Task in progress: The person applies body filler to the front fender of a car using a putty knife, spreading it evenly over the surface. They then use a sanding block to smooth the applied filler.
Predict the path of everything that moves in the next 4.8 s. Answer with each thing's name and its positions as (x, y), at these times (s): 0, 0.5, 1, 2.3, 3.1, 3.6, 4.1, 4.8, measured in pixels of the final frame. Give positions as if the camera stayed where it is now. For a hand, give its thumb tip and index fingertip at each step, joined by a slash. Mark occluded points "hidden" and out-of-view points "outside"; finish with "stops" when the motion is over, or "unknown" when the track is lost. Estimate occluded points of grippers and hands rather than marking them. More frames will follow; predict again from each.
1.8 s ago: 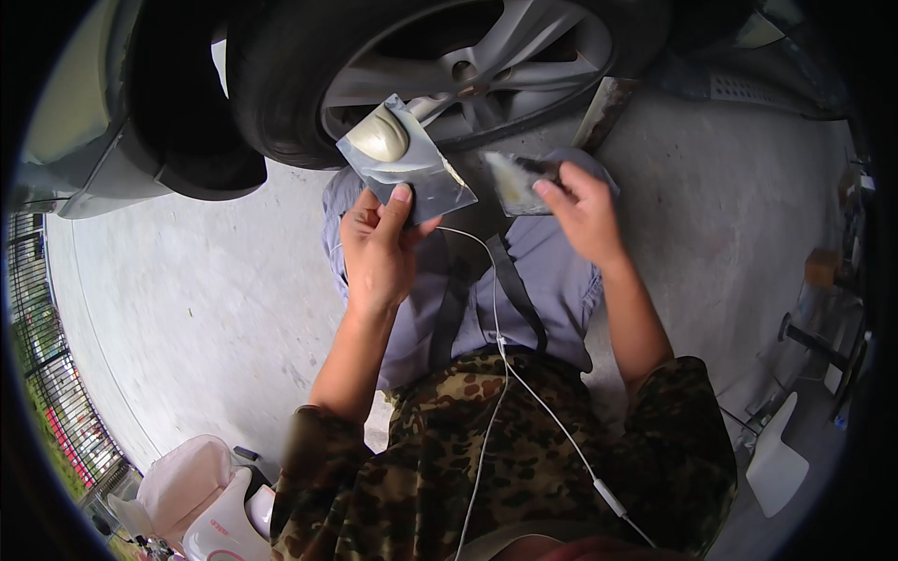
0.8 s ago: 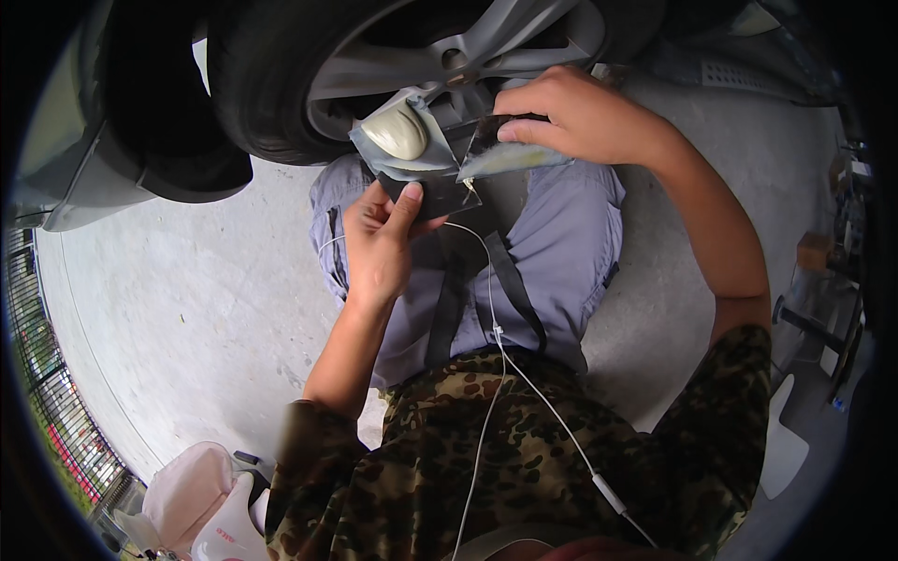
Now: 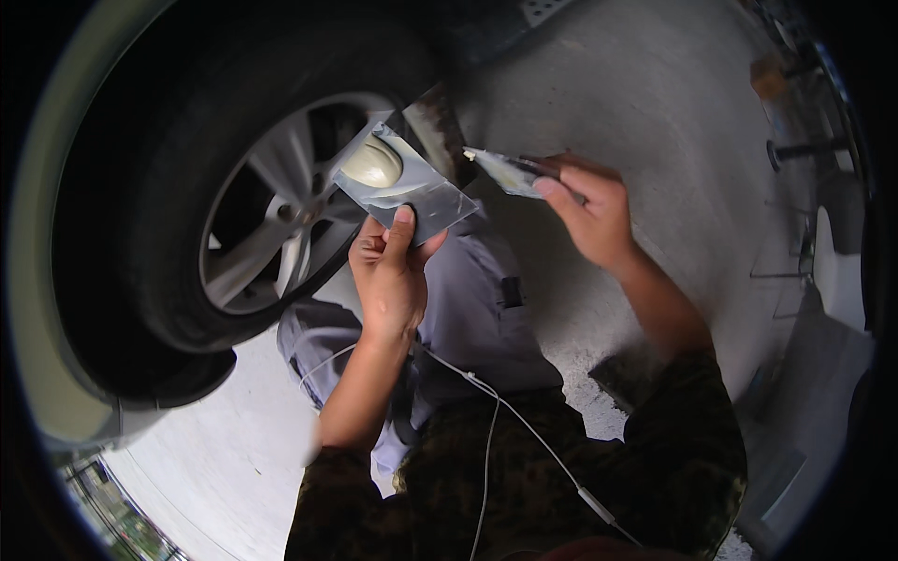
shiny metal filler plate with black grip: (404, 184) (529, 134) (501, 155) (305, 321) (299, 313) (295, 309) (282, 311) (278, 323)
stained metal putty spreader: (516, 173) (618, 188) (609, 228) (410, 241) (304, 288) (295, 314) (295, 292) (318, 231)
left hand: (399, 206)/(412, 195) (533, 153)/(535, 151) (504, 172)/(505, 166) (272, 345)/(293, 314) (281, 338)/(288, 292) (282, 337)/(290, 284) (278, 343)/(280, 293) (241, 355)/(257, 314)
right hand: (540, 184)/(531, 168) (626, 211)/(625, 194) (614, 228)/(617, 233) (423, 224)/(408, 211) (338, 297)/(309, 288) (328, 313)/(295, 312) (316, 301)/(300, 285) (346, 225)/(329, 217)

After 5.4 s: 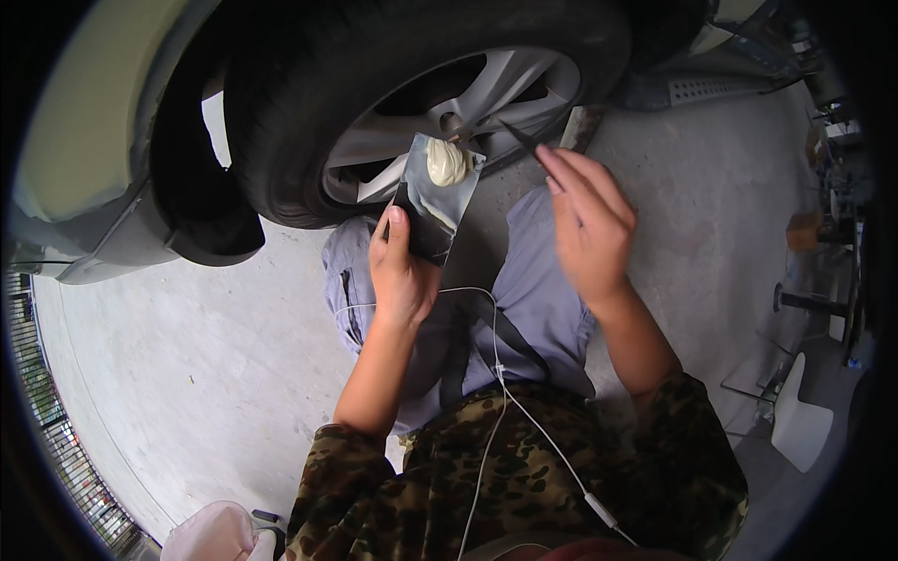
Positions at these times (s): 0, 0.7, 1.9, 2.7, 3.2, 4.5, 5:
shiny metal filler plate with black grip: (436, 196) (435, 189) (436, 206) (346, 149) (447, 206) (397, 174) (443, 192)
stained metal putty spreader: (526, 142) (471, 162) (504, 156) (476, 195) (494, 172) (532, 152) (528, 154)
left hand: (390, 206)/(417, 178) (418, 217)/(419, 177) (382, 215)/(415, 190) (290, 208)/(320, 147) (390, 210)/(423, 184) (330, 208)/(367, 158) (394, 198)/(423, 173)
right hand: (544, 190)/(530, 158) (507, 193)/(488, 162) (539, 186)/(523, 158) (493, 204)/(480, 182) (513, 189)/(498, 164) (550, 159)/(533, 138) (555, 175)/(544, 146)

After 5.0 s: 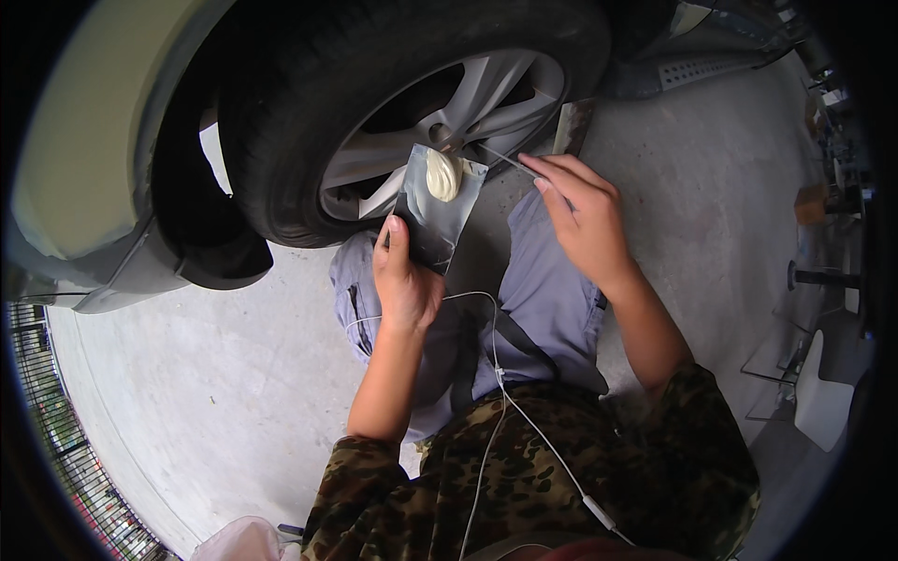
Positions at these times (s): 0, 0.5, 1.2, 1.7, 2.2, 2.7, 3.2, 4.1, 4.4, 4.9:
shiny metal filler plate with black grip: (436, 206) (456, 175) (414, 175) (442, 181) (448, 189) (466, 184) (467, 185) stops
stained metal putty spreader: (514, 161) (479, 201) (701, 7) hidden hidden hidden hidden hidden hidden hidden
left hand: (389, 216)/(416, 189) (432, 192)/(441, 162) (360, 191)/(393, 155) (394, 198)/(420, 157) (402, 200)/(424, 164) (421, 192)/(443, 159) unknown
right hand: (543, 179)/(529, 151) (510, 215)/(493, 192) (727, 12)/outside unknown

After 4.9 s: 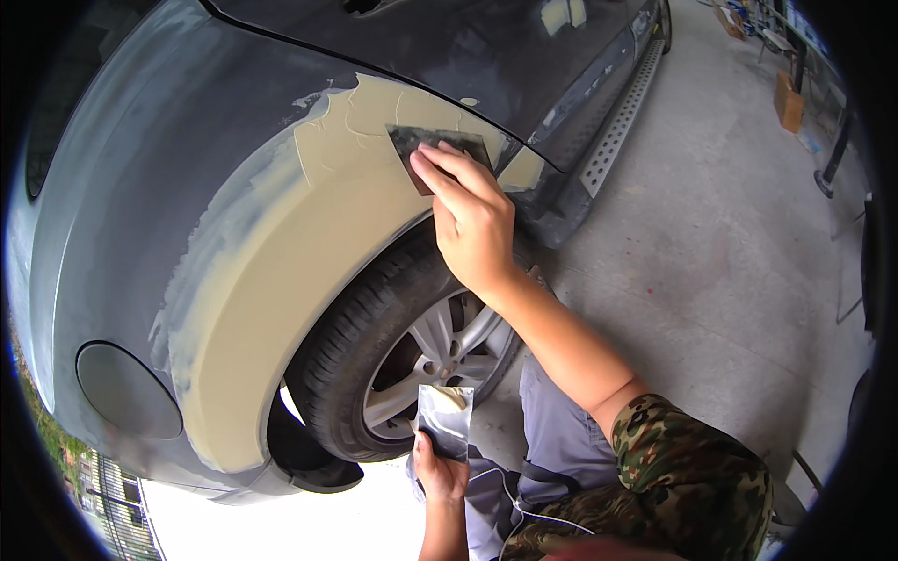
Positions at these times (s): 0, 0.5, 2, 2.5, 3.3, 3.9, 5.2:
shiny metal filler plate with black grip: (445, 419) (448, 416) (454, 423) (449, 403) (409, 358) (424, 386) hidden
stained metal putty spreader: (438, 156) (448, 168) (445, 135) (470, 251) (444, 346) (374, 240) (354, 123)
left hand: (416, 434)/(429, 407) (421, 429)/(434, 401) (425, 436)/(437, 410) (415, 423)/(429, 392) (389, 391)/(396, 349) (398, 414)/(411, 374) unknown
right hand: (442, 181)/(421, 148) (451, 192)/(432, 161) (466, 171)/(440, 146) (485, 271)/(464, 256) (481, 349)/(454, 339) (381, 261)/(347, 254) (383, 150)/(347, 138)

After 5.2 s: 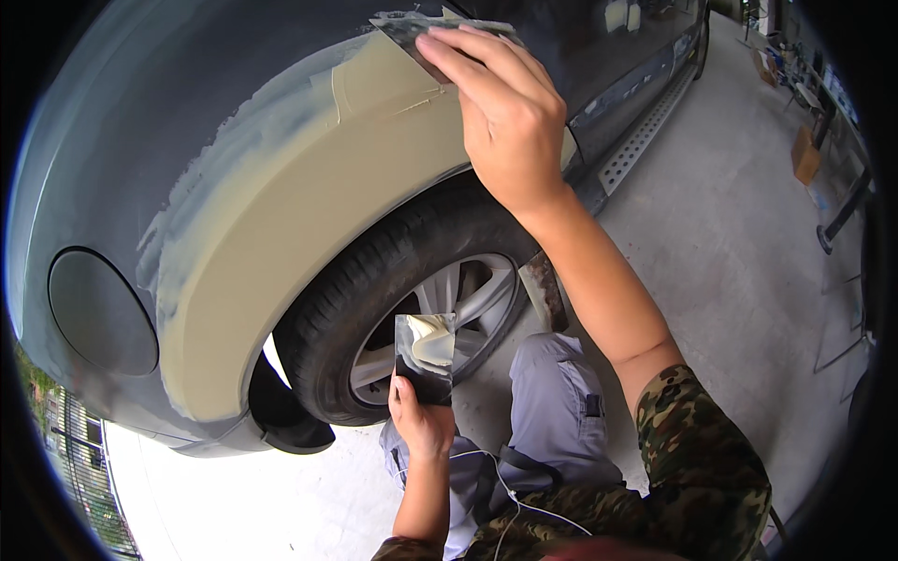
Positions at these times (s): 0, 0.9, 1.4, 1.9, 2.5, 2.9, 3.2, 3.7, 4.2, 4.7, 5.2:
shiny metal filler plate with black grip: hidden (432, 318) (400, 314) (408, 350) (426, 330) (453, 307) (444, 315) (421, 285) (425, 313) (429, 320) (427, 322)
stained metal putty spreader: (435, 42) (469, 265) (473, 194) (495, 150) (491, 193) (515, 240) (507, 267) (470, 268) (515, 142) (510, 140) (488, 147)
right hand: (457, 77)/(424, 55) (518, 286)/(494, 264) (510, 222)/(485, 200) (493, 169)/(473, 151) (500, 212)/(486, 193) (543, 262)/(523, 232) (523, 275)/(505, 260) (509, 286)/(487, 265) (509, 164)/(498, 143) (504, 162)/(493, 143) (477, 175)/(464, 155)

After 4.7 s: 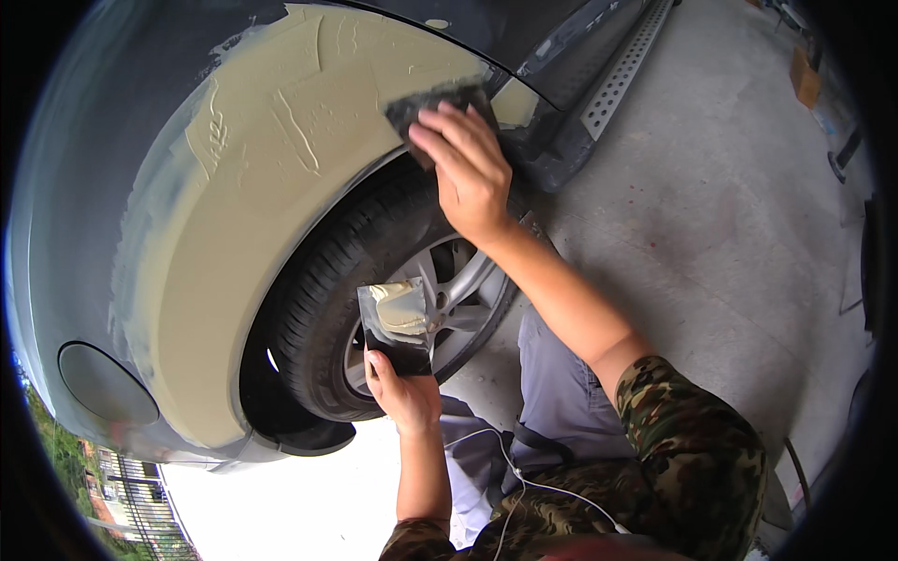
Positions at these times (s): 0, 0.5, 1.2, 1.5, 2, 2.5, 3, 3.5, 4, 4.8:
shiny metal filler plate with black grip: (397, 327) (394, 330) (448, 271) (442, 274) (384, 298) (383, 324) (396, 323) (405, 322) (401, 331) (392, 341)
stained metal putty spreader: (439, 119) (415, 134) (515, 202) (448, 242) (483, 93) (467, 125) (460, 97) (461, 97) (435, 140) (422, 158)
left hand: (367, 355)/(379, 317) (365, 360)/(374, 322) (403, 297)/(423, 255) (412, 297)/(418, 258) (351, 343)/(358, 291) (352, 359)/(364, 317) (365, 359)/(373, 318) (376, 357)/(381, 317) (372, 366)/(378, 324) (364, 378)/(371, 340)
right hand: (439, 145)/(418, 129) (411, 168)/(387, 153) (544, 216)/(523, 183) (496, 265)/(469, 242) (510, 132)/(495, 98) (477, 145)/(465, 118) (467, 127)/(457, 94) (467, 121)/(457, 86) (432, 167)/(419, 143) (430, 182)/(408, 160)

